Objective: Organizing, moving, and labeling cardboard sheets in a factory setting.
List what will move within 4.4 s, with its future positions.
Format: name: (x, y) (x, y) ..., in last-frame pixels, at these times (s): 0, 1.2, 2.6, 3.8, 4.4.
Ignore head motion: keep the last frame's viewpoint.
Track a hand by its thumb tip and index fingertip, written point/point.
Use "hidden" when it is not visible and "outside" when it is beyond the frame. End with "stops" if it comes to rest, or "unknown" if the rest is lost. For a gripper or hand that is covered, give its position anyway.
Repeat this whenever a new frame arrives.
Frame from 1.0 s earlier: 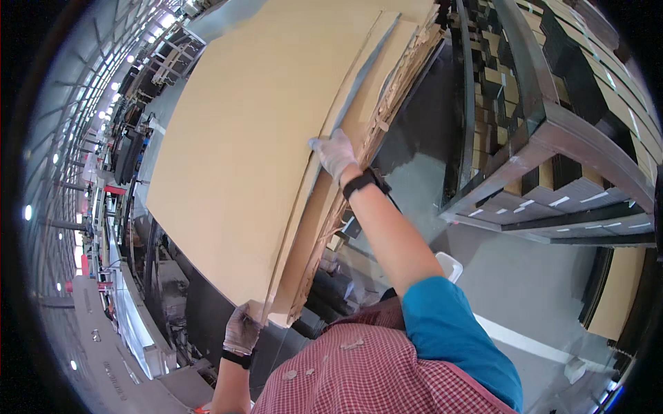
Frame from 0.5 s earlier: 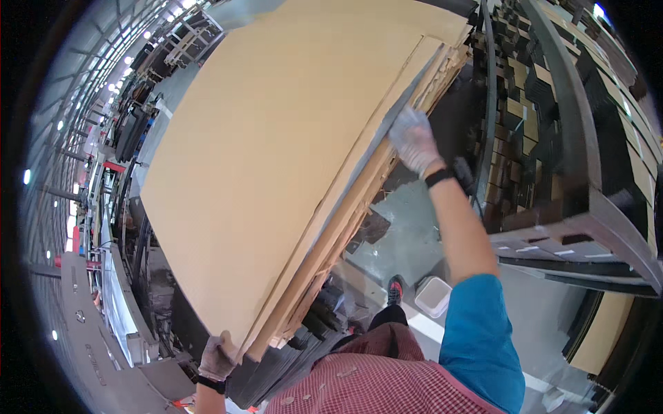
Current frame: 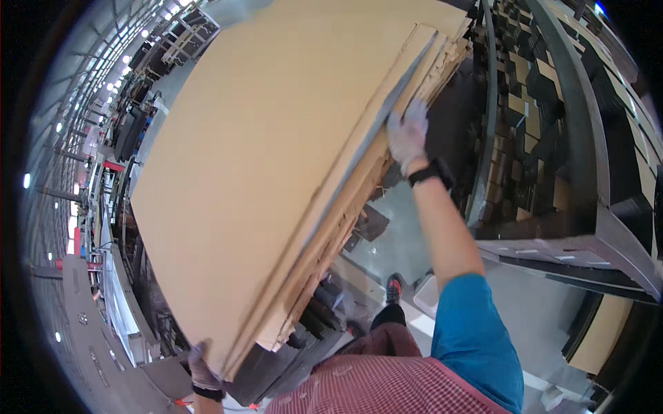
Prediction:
bunch of large tan cardboard sheets: (275, 160) (248, 200) (220, 229) (262, 146) (235, 201)
left hand: (196, 345)/(207, 330) (202, 321)/(214, 315) (185, 326)/(200, 314) (150, 322)/(179, 313) (178, 288)/(184, 280)
right hand: (395, 114)/(419, 101) (363, 232)/(352, 224) (316, 286)/(317, 276) (398, 101)/(414, 84) (416, 297)/(418, 294)

